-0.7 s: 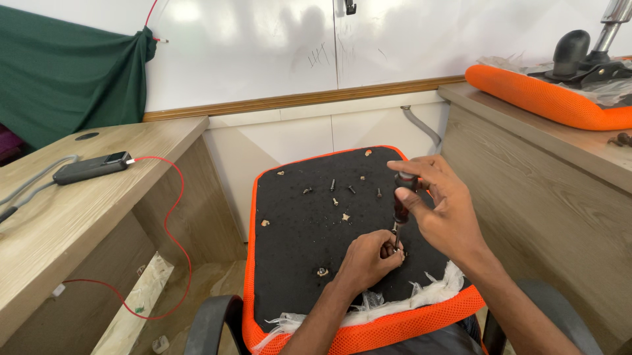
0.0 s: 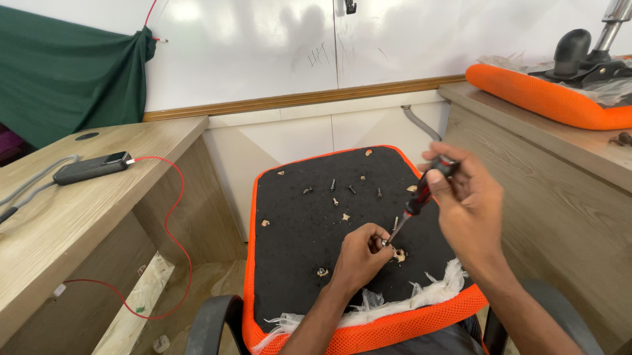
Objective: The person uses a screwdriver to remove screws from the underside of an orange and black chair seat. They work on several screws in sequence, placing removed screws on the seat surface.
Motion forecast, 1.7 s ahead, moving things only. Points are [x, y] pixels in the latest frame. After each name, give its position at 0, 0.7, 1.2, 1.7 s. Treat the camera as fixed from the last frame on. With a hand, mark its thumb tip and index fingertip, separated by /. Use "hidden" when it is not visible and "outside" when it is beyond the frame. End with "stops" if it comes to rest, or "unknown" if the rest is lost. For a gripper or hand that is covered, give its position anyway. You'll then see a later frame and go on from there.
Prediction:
black and red handled screwdriver: [417, 201] [394, 226] [405, 218] [441, 208]
long silver screw: [383, 244] [361, 254] stops
left hand: [388, 247]/[386, 241] [362, 246]/[356, 247] [316, 238]/[302, 232] [304, 267]/[258, 244]
right hand: [432, 175]/[434, 147] [406, 235]/[414, 222] [413, 234]/[419, 227] [436, 223]/[447, 216]

